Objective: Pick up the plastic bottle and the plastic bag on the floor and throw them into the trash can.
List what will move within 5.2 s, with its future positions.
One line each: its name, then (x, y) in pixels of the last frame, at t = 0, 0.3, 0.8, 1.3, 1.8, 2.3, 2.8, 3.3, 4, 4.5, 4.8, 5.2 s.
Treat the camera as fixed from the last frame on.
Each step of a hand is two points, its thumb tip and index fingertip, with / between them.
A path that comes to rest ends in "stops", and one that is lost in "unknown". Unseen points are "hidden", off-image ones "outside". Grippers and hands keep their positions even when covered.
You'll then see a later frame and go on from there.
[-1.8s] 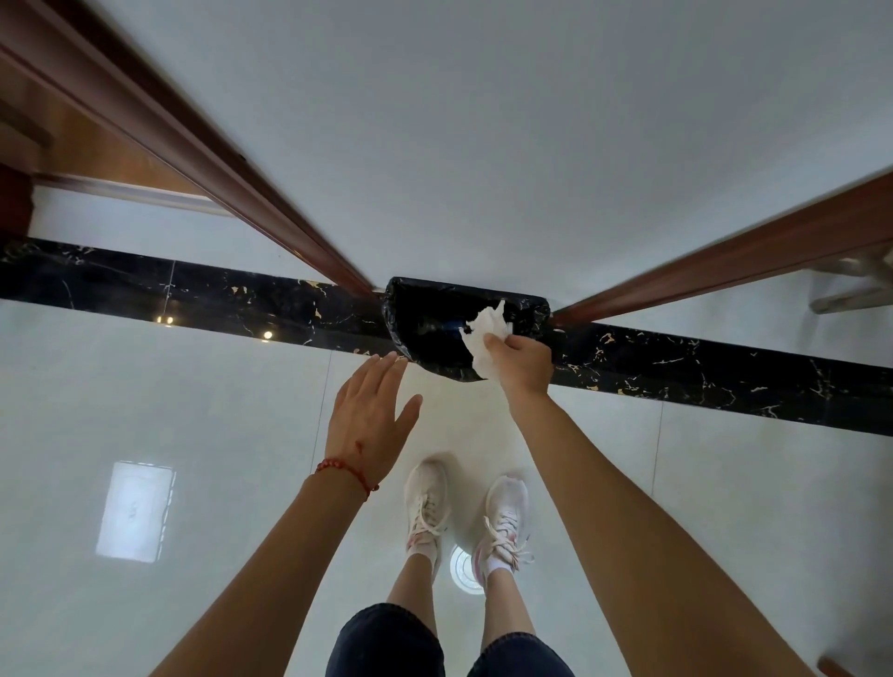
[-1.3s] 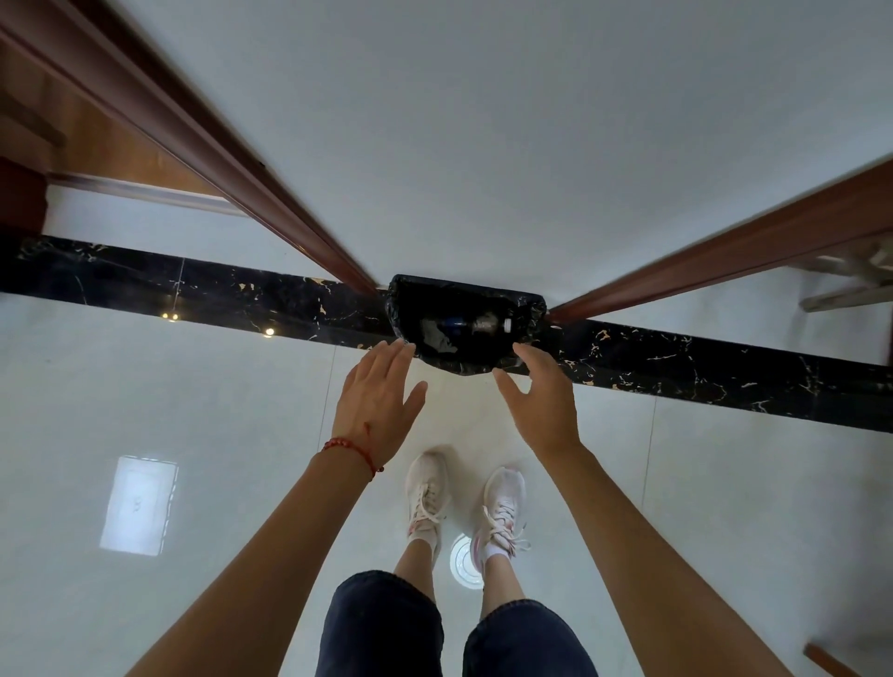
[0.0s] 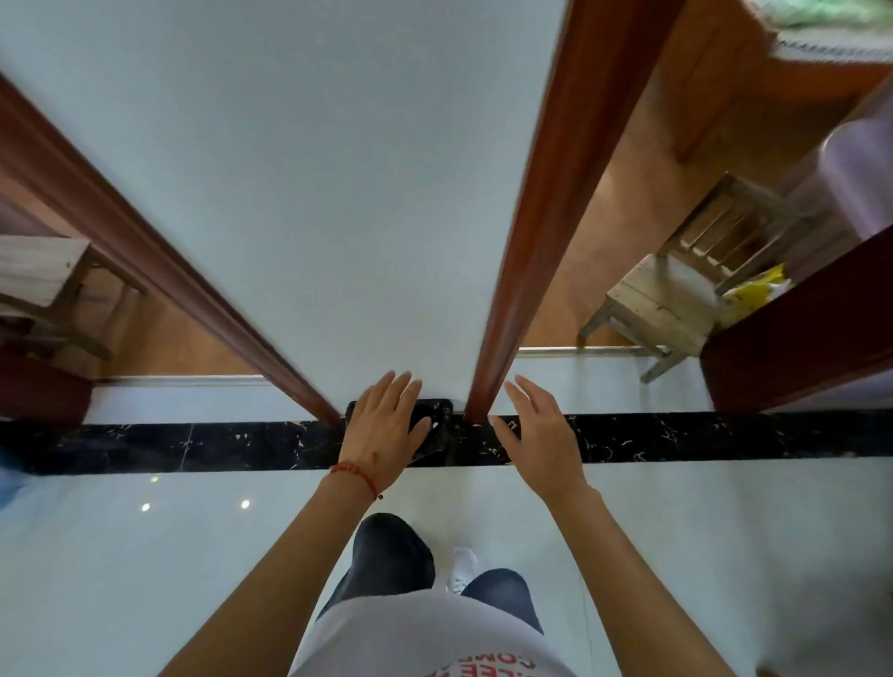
left hand: (432, 410)/(414, 379) (474, 391)/(467, 364) (565, 465)/(566, 441) outside outside outside unknown
right hand: (491, 415)/(508, 390) (532, 421)/(556, 400) (608, 538)/(636, 544) outside outside outside unknown

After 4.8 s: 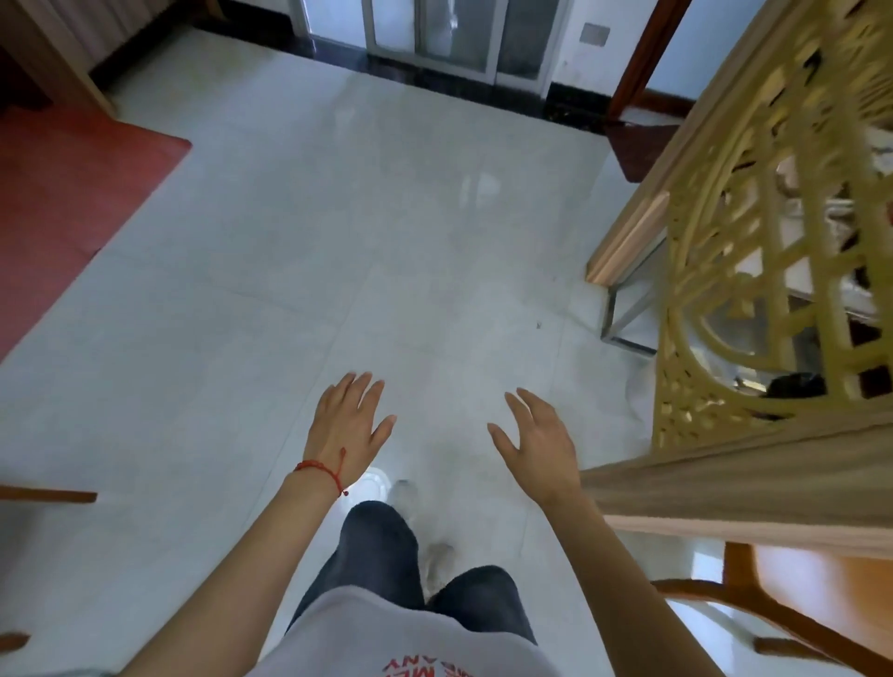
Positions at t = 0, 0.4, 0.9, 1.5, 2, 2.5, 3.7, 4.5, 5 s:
left hand: (393, 405)/(373, 394) (369, 269)/(353, 291) (281, 228)/(267, 242) (173, 204)/(156, 227) (4, 177)/outside outside outside outside outside
right hand: (492, 422)/(508, 392) (455, 280)/(468, 261) (344, 187)/(355, 179) (226, 153)/(217, 144) (73, 132)/(71, 125) outside outside outside outside

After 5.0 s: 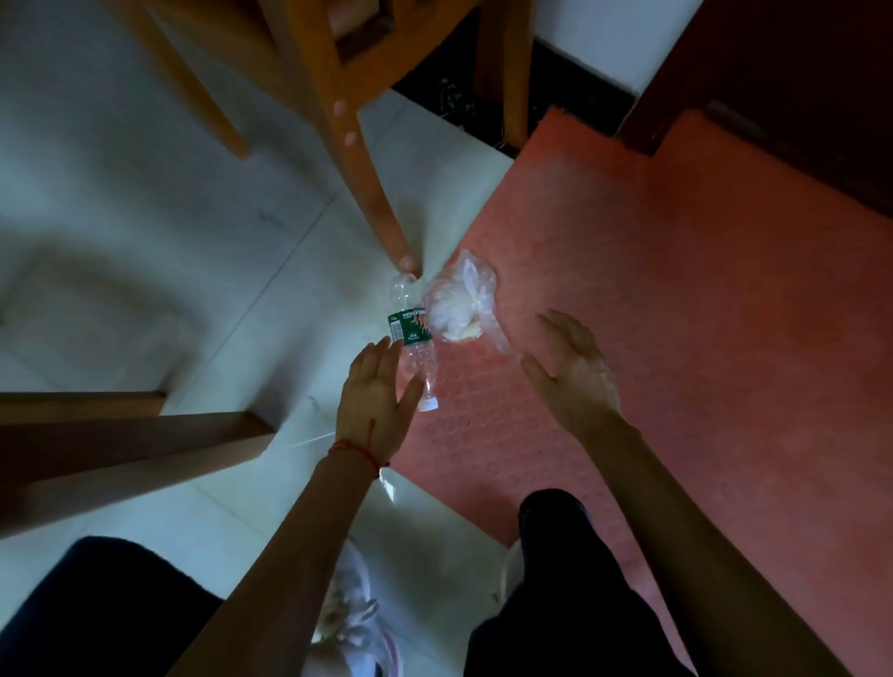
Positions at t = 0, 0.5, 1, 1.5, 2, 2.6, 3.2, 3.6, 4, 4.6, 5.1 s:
clear plastic bottle with green label: (413, 338) (413, 342) (403, 344) (386, 349) (388, 343) (404, 370) (364, 472) hidden hidden hidden hidden
crumpled translucent plastic bag: (462, 302) (462, 302) (462, 302) (455, 301) (451, 304) (506, 350) (699, 419) hidden hidden hidden hidden
left hand: (423, 373)/(396, 339) (425, 345)/(402, 334) (417, 348)/(407, 352) (398, 355)/(392, 356) (401, 347)/(395, 350) (416, 384)/(408, 375) (382, 563)/(352, 516) unknown
right hand: (522, 352)/(539, 314) (494, 339)/(508, 310) (484, 325)/(503, 302) (456, 300)/(490, 280) (457, 304)/(467, 304) (516, 354)/(530, 361) (727, 424)/(759, 444) unknown

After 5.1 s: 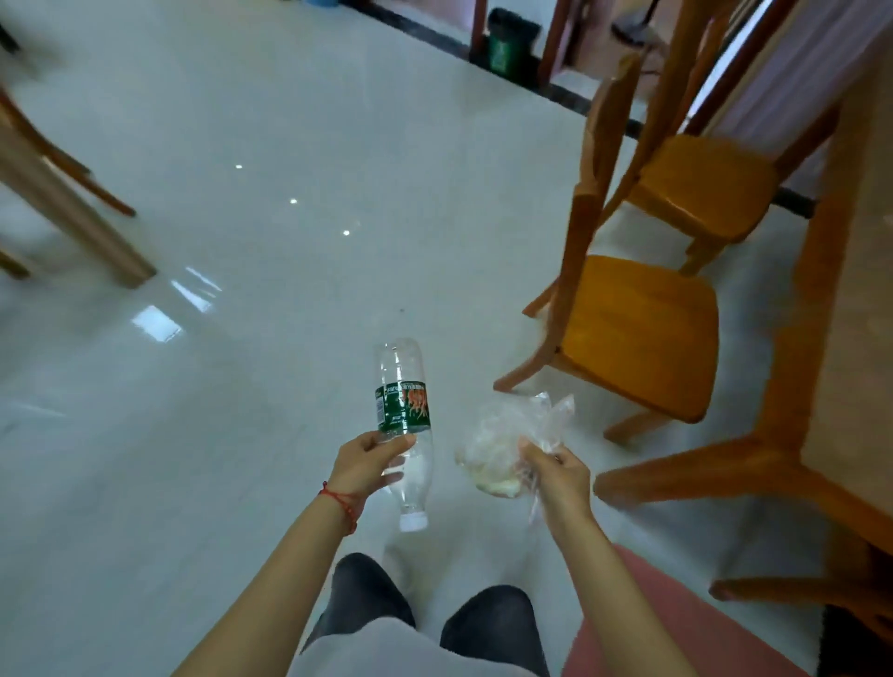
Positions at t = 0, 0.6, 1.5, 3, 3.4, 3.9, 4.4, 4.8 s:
clear plastic bottle with green label: (405, 430) (163, 410) outside (177, 15) outside outside outside outside
crumpled translucent plastic bag: (511, 444) (272, 352) (126, 199) (234, 50) (304, 27) outside outside outside
left hand: (411, 438)/(403, 436) (180, 414)/(181, 420) (19, 245)/(24, 254) (180, 21)/(187, 35) (257, 6)/(260, 16) outside outside outside
right hand: (517, 442)/(523, 439) (277, 341)/(288, 342) (127, 189)/(142, 195) (238, 43)/(244, 54) (308, 25)/(310, 30) outside outside outside

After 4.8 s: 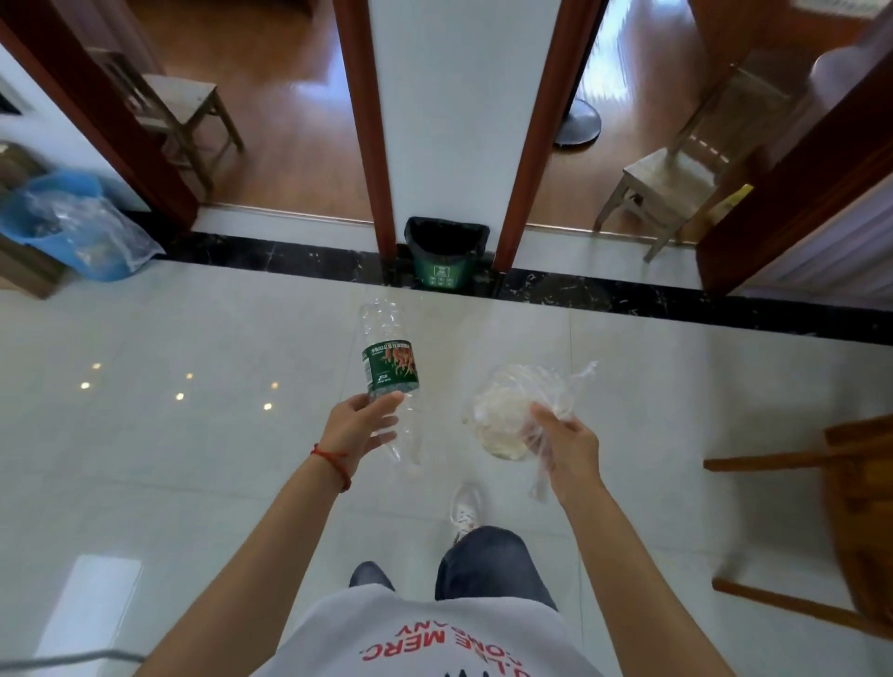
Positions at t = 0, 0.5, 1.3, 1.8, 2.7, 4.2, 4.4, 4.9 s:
clear plastic bottle with green label: (392, 382) (417, 231) (431, 164) (445, 182) (454, 169) hidden hidden hidden
crumpled translucent plastic bag: (519, 410) (511, 302) (506, 256) (520, 280) (484, 263) (446, 243) stops
left hand: (401, 394)/(397, 394) (422, 239)/(419, 246) (435, 169)/(434, 186) (452, 186)/(453, 201) (438, 191)/(428, 197) (444, 117)/(433, 125) (445, 119)/(442, 108) (533, 120)/(533, 131)
right hand: (527, 407)/(540, 415) (516, 249)/(520, 251) (507, 182)/(507, 188) (519, 213)/(523, 214) (483, 202)/(484, 205) (481, 124)/(495, 124) (489, 121)/(509, 115) (573, 163)/(604, 163)

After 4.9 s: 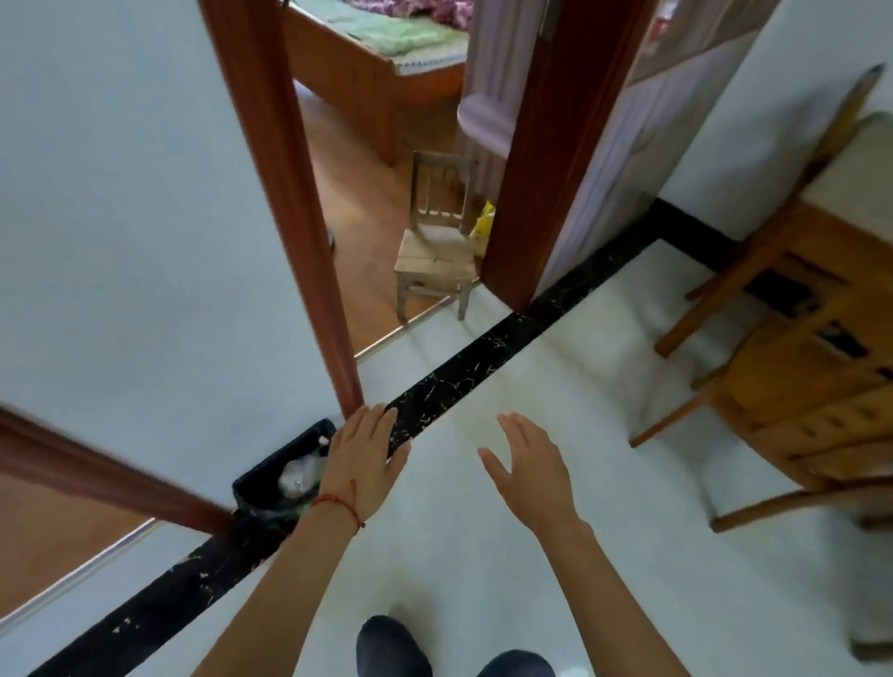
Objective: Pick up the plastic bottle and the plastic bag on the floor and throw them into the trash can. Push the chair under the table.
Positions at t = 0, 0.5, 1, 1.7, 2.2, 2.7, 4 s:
wooden dining chair with slatted back: (809, 405) (809, 405) (809, 405) (809, 405) (821, 405) (811, 406) (837, 381)
left hand: (409, 437)/(390, 412) (702, 501)/(684, 448) (886, 508)/(869, 459) outside outside outside outside
right hand: (483, 441)/(501, 406) (799, 564)/(820, 529) outside outside outside outside outside

